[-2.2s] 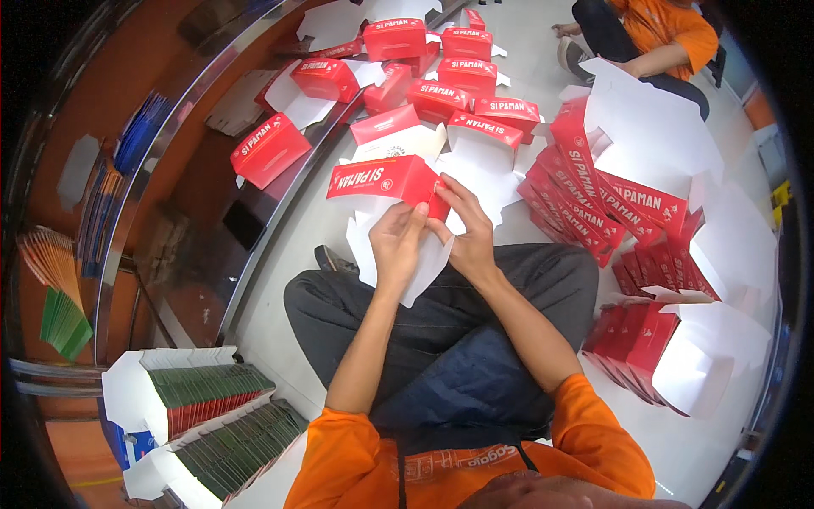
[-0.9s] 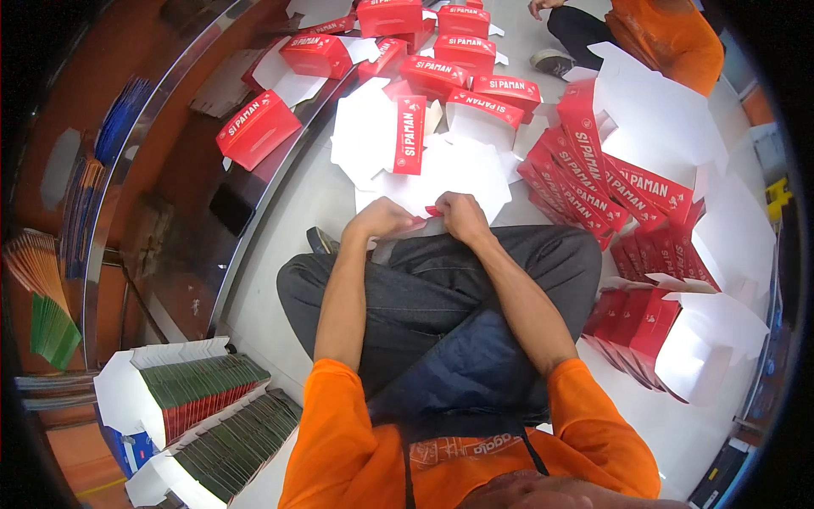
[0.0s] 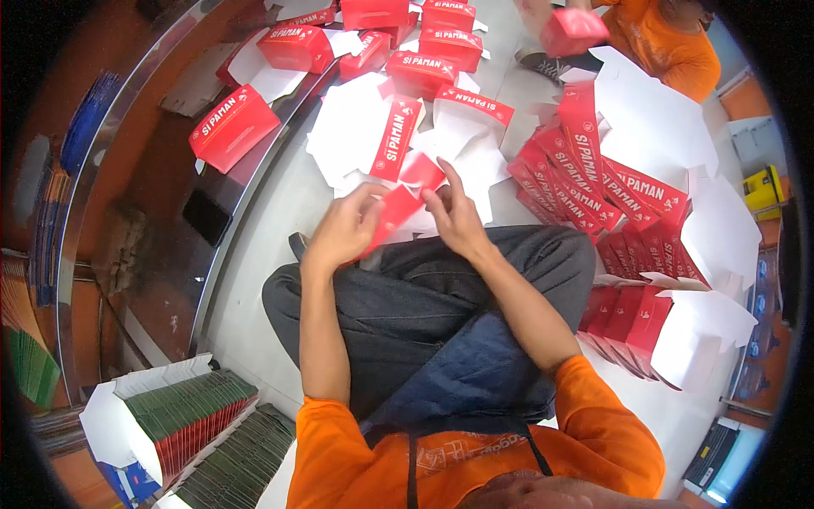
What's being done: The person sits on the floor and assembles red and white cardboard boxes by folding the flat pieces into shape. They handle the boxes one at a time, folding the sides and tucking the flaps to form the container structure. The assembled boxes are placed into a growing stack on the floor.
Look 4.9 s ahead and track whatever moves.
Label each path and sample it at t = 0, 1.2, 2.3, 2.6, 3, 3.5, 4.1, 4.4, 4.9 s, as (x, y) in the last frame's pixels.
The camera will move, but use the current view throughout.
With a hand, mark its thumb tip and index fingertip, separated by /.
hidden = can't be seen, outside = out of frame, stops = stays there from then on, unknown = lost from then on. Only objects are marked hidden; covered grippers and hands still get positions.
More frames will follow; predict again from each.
red and white Si Paman cardboard box: (404, 201) (401, 196) (408, 166) (391, 185) (394, 192) (405, 190) stops
left hand: (380, 205)/(386, 194) (372, 179)/(380, 169) (387, 203)/(380, 163) (386, 202)/(378, 166) (395, 200)/(379, 171) (412, 201)/(403, 169) (393, 191)/(402, 169) (394, 191)/(403, 171) (405, 194)/(416, 180)
right hand: (424, 196)/(436, 170) (400, 249)/(404, 196) (412, 261)/(409, 220) (409, 257)/(407, 209) (414, 250)/(412, 203) (410, 233)/(417, 191) (414, 233)/(419, 193) (414, 234)/(418, 194) (416, 229)/(423, 187)

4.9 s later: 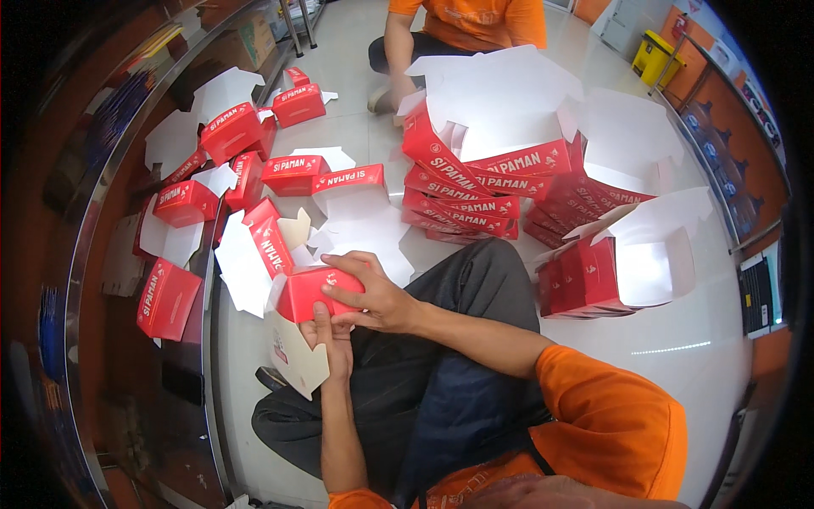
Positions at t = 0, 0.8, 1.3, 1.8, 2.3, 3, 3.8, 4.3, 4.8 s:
red and white Si Paman cardboard box: (314, 300) (275, 278) (291, 300) (332, 303) (351, 327) (346, 346) (322, 309) (332, 303) (332, 300)
left hand: (312, 305)/(318, 286) (322, 327)/(303, 290) (327, 322)/(330, 317) (335, 315)/(336, 312) (327, 323)/(333, 321) (330, 333)/(340, 326) (293, 327)/(277, 304) (313, 317)/(296, 290) (323, 319)/(303, 285)
right hand: (339, 326)/(321, 293) (352, 299)/(334, 273) (348, 292)/(341, 248) (363, 269)/(358, 262) (344, 290)/(339, 277) (351, 325)/(348, 317) (359, 287)/(364, 277) (353, 306)/(355, 298) (355, 304)/(354, 298)

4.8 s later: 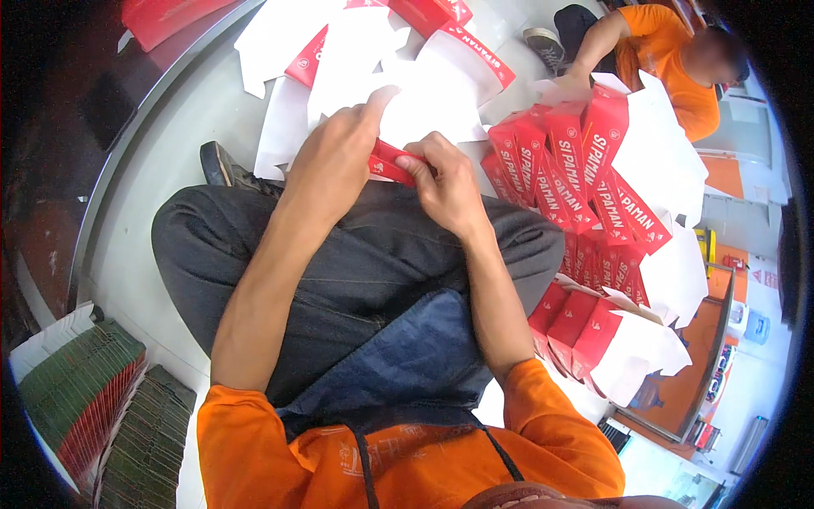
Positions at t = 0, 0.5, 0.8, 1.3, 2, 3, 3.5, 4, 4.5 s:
red and white Si Paman cardboard box: (392, 134) (396, 119) (382, 107) (392, 118) (387, 115) hidden hidden hidden hidden
left hand: (363, 143)/(389, 89) (372, 139)/(394, 93) (357, 127)/(377, 96) (375, 142)/(397, 113) (362, 157)/(387, 112) unknown
right hand: (406, 160)/(410, 154) (407, 155)/(408, 151) (393, 160)/(394, 151) (392, 150)/(399, 151) (408, 130)/(408, 123) (714, 241)/(712, 228) (621, 333)/(618, 313) (566, 302)/(560, 287) (555, 294)/(552, 280)

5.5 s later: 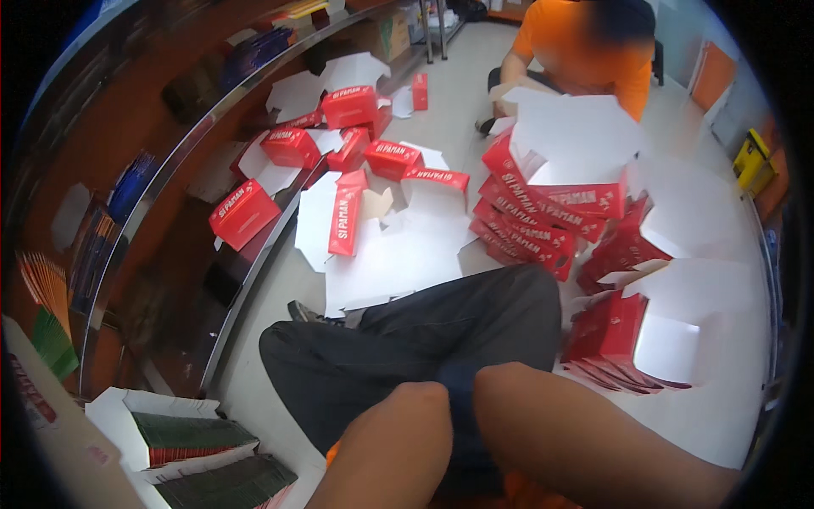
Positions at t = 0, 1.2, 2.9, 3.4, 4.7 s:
red and white Si Paman cardboard box: (388, 261) (398, 259) (389, 255) (356, 247) (367, 228)
left hand: (218, 166)/(125, 200) (361, 227)/(350, 199) (347, 245)/(350, 240) (338, 250)/(334, 221) (353, 239)/(353, 224)
right hand: (578, 288)/(580, 261) (447, 251)/(461, 239) (431, 267)/(440, 254) (388, 231)/(398, 217) (380, 251)/(359, 208)

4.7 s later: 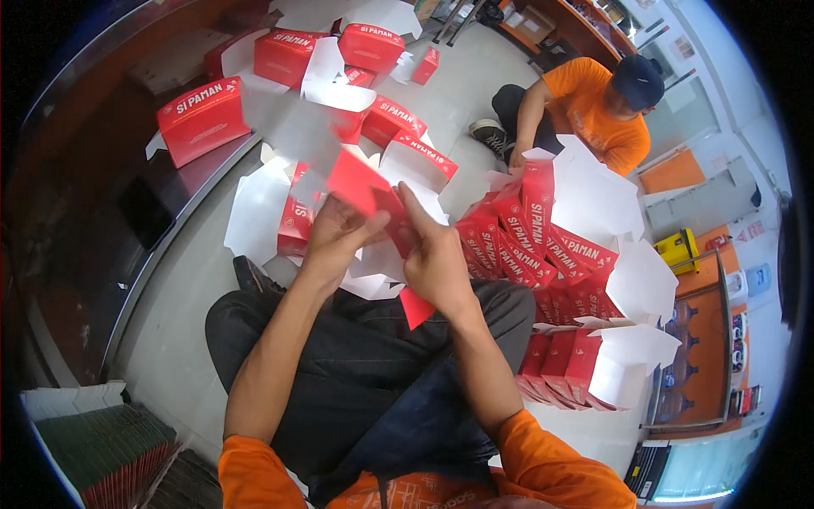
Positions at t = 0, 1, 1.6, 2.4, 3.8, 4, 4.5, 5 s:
red and white Si Paman cardboard box: (371, 197) (360, 194) (377, 219) (364, 236) (332, 201) (332, 205) (327, 196) (321, 188)
left hand: (380, 213)/(376, 193) (362, 202)/(372, 183) (367, 234)/(370, 193) (340, 214)/(353, 184) (315, 175)/(327, 158) (318, 176)/(319, 164) (321, 182)/(320, 162) (334, 190)/(328, 168)
right hand: (406, 238)/(404, 181) (408, 257)/(402, 219) (417, 205)/(416, 174) (373, 238)/(372, 213) (337, 262)/(346, 192) (357, 257)/(340, 198) (377, 225)/(366, 182) (357, 242)/(352, 202)

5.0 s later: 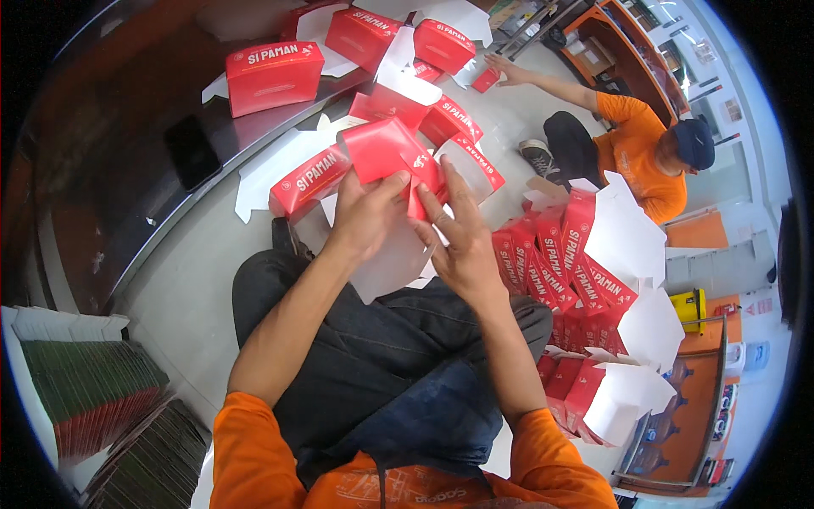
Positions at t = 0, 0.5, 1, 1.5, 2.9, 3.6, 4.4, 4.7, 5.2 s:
red and white Si Paman cardboard box: (390, 168) (408, 173) (402, 192) (415, 198) (411, 182) (440, 252) (453, 273) (457, 266) (446, 260)
left hand: (403, 173)/(401, 150) (399, 186)/(408, 165) (410, 205)/(408, 185) (407, 219)/(408, 179) (419, 178)/(434, 186) (427, 292)/(434, 293) (446, 269)/(457, 263) (451, 258)/(468, 245) (441, 245)/(460, 229)
right hand: (413, 228)/(418, 188) (434, 204)/(451, 169) (434, 221)/(439, 196) (435, 203)/(437, 179) (424, 231)/(439, 195) (483, 297)/(490, 264) (477, 286)/(483, 273) (488, 270)/(485, 255) (476, 261)/(473, 251)

